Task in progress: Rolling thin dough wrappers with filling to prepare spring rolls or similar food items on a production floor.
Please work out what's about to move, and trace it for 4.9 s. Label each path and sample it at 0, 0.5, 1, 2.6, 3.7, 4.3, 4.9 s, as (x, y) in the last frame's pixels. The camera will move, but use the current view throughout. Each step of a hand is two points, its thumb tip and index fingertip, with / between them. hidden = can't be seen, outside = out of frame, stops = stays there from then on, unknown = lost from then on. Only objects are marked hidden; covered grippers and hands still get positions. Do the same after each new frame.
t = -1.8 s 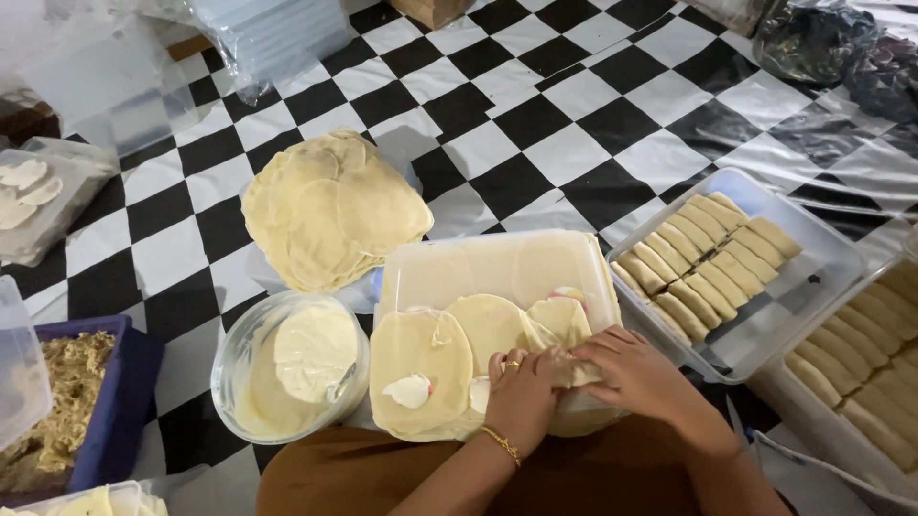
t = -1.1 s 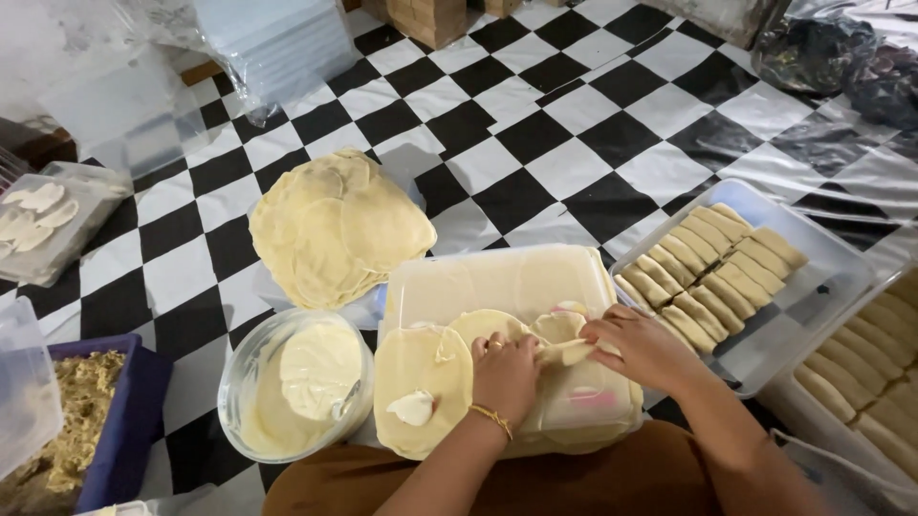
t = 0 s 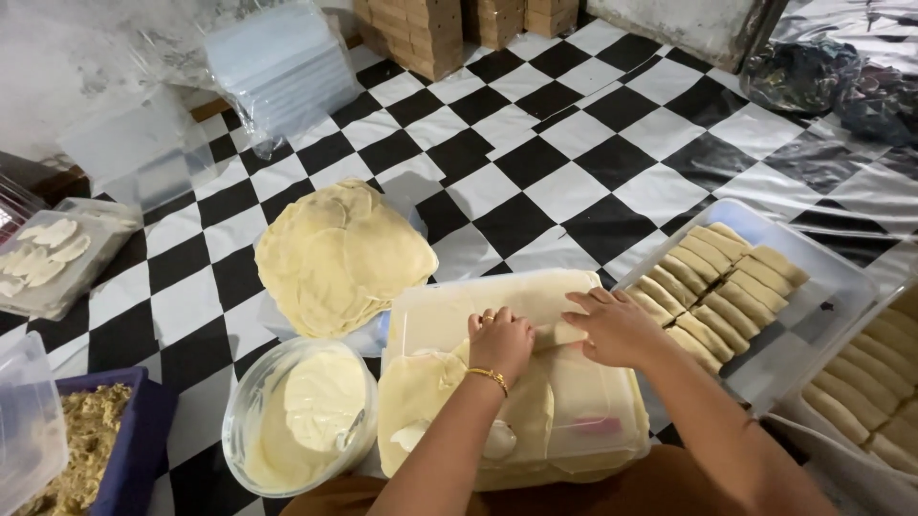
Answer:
filled dough wrapper: (556, 334) (546, 333) (540, 351) (729, 228) stops
filled dough wrapper: (416, 406) (416, 406) (416, 406) (416, 406) (481, 399) (475, 399) (473, 392)
left hand: (534, 334)/(527, 332) (562, 348)/(562, 325) (493, 324)/(546, 321) unknown
right hand: (584, 344)/(573, 324) (569, 365)/(565, 304) (544, 380)/(547, 319) (770, 227)/(767, 203) (460, 426)/(462, 423) (447, 448)/(454, 443) (447, 423)/(452, 421)

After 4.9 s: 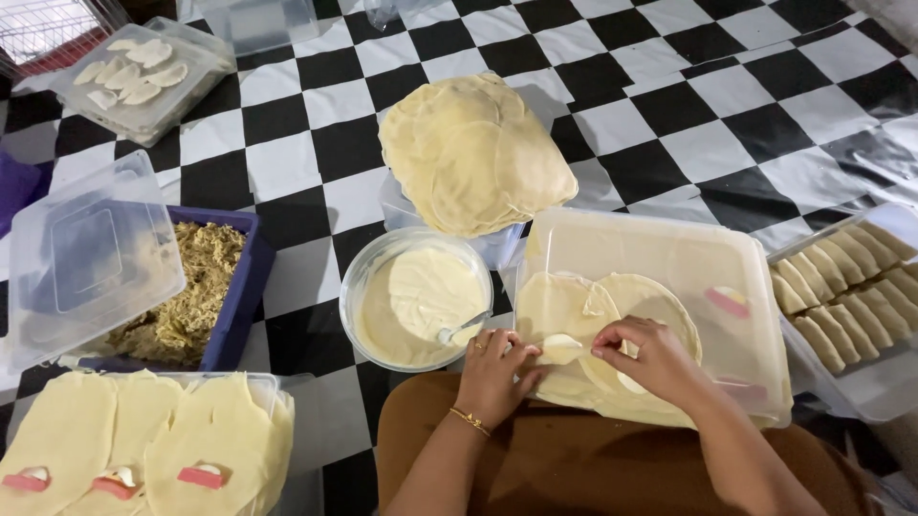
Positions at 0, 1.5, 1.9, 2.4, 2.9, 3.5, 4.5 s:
filled dough wrapper: (561, 330) (563, 321) (569, 320) (572, 313) (574, 314) (576, 312) (562, 319)
left hand: (544, 369)/(534, 354) (523, 346)/(522, 340) (554, 366)/(556, 339) (591, 381)/(582, 349) (595, 378)/(584, 348) (603, 371)/(587, 336) (548, 363)/(546, 330)
right hand: (595, 354)/(596, 353) (613, 341)/(622, 337) (618, 328)/(628, 335) (618, 336)/(628, 324) (622, 325)/(639, 325) (610, 318)/(618, 313) (576, 329)/(576, 320)

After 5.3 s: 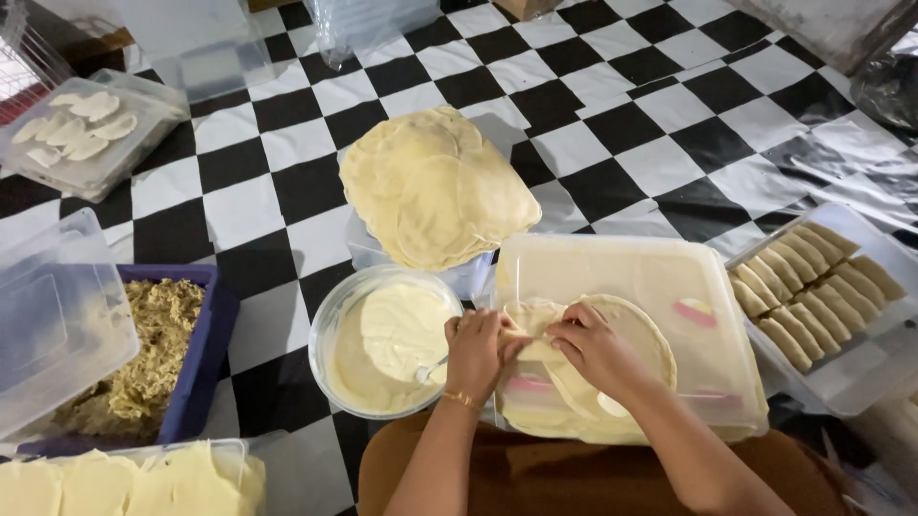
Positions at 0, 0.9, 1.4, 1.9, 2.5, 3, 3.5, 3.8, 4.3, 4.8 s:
filled dough wrapper: (534, 331) (541, 313) (545, 293) (557, 317) (616, 376) (724, 325) (808, 283) (836, 336) (817, 371) (808, 368)
left hand: (529, 347)/(510, 330) (525, 326)/(525, 308) (531, 301)/(520, 280) (571, 333)/(565, 307) (558, 347)/(618, 325) (601, 344)/(586, 304) (518, 311)/(510, 303) (519, 317)/(511, 311) (518, 315)/(512, 310) (538, 302)/(533, 301)
right hand: (556, 346)/(554, 340) (571, 338)/(561, 313) (568, 315)/(556, 285) (587, 343)/(580, 285) (607, 416)/(602, 334) (713, 312)/(686, 303) (800, 293)/(799, 287) (827, 330)/(840, 336) (813, 366)/(842, 381) (823, 358)/(818, 378)

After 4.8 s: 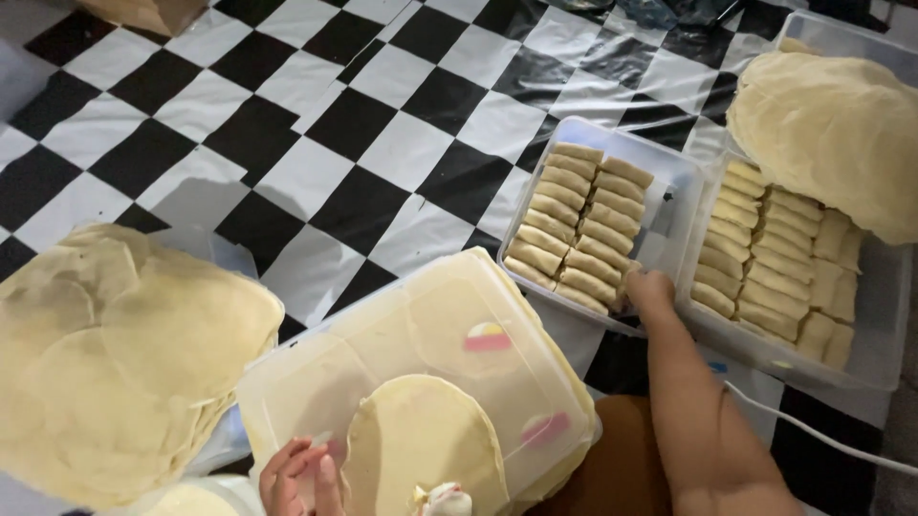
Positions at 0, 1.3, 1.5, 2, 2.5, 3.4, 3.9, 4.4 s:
filled dough wrapper: (423, 451) (422, 437) (419, 443) (423, 445) (434, 426) (414, 436) (406, 417) (409, 405)
left hand: (324, 456)/(322, 451) outside outside outside outside/(434, 507) (439, 514)/(424, 496) (417, 468)/(398, 452) (392, 439)/(386, 412)
right hand: (633, 272)/(638, 289) (478, 465)/(475, 461) (468, 477)/(455, 474) outside (510, 459)/(506, 449) (458, 513)/(439, 479) (442, 468)/(433, 450) (433, 417)/(420, 417)

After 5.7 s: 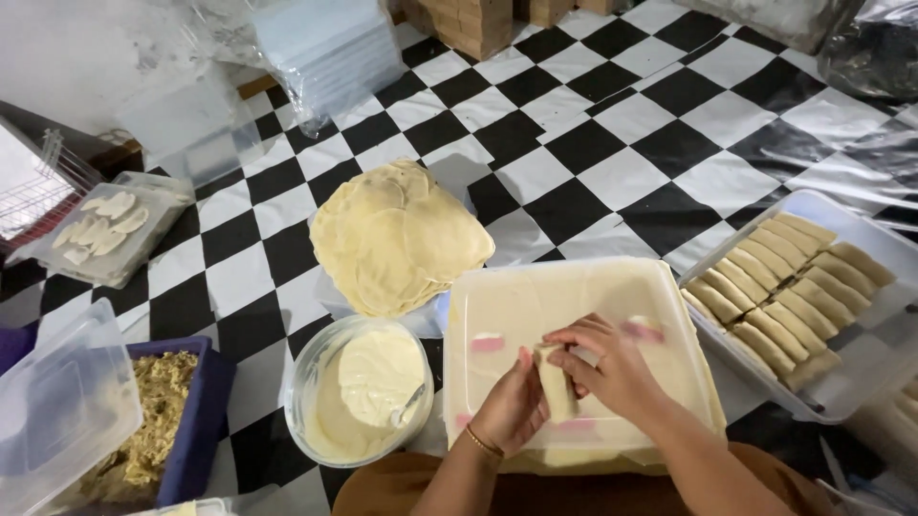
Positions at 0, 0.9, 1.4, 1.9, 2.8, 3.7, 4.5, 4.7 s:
filled dough wrapper: (556, 381) (635, 384) (846, 371) hidden hidden hidden hidden hidden
translucent plastic lid: (577, 358) (577, 358) (577, 358) (577, 358) (572, 351) (87, 413) (121, 405) (121, 405)
metal spoon: (407, 406) (407, 406) (407, 406) (404, 422) (391, 420) (391, 420) (374, 413) (373, 441)
left hand: (524, 348)/(578, 352) (532, 414)/(557, 367) unknown
right hand: (555, 358)/(550, 339) (592, 370)/(577, 356) (839, 399)/(832, 380) (818, 396)/(854, 375) (660, 405)/(665, 340) (654, 412)/(650, 312) (412, 405)/(411, 412) (412, 423)/(410, 425)

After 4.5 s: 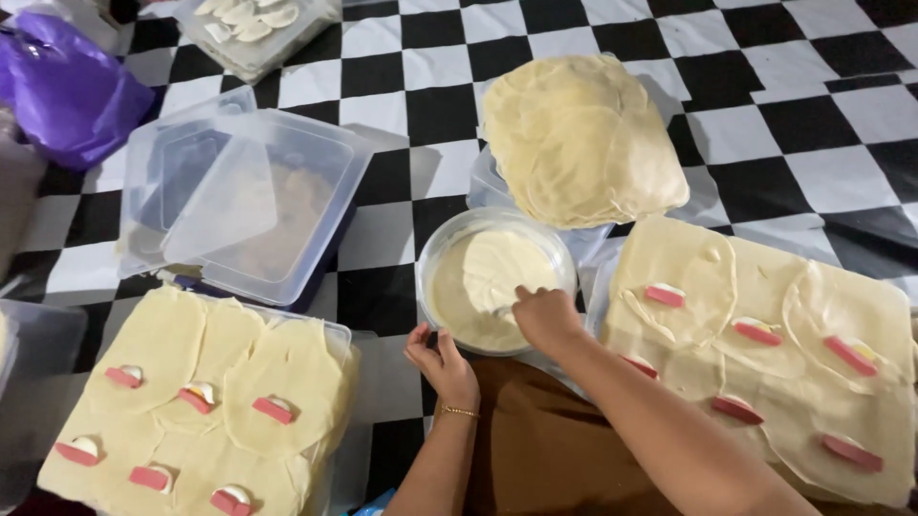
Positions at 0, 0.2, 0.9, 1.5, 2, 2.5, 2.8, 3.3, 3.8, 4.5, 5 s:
metal spoon: (506, 311) (502, 335) (689, 288) (525, 310) (504, 337) (717, 310) (809, 333) (554, 296) (499, 336) (665, 365) (565, 303)
right hand: (534, 318)/(529, 323) (533, 334)/(527, 335) (719, 318)/(706, 313) (568, 313)/(562, 305) (539, 331)/(542, 345) (749, 343)/(733, 331) (844, 366)/(831, 358) (605, 310)/(597, 302) (522, 335)/(530, 344) (700, 391)/(698, 382) (610, 323)/(604, 314)

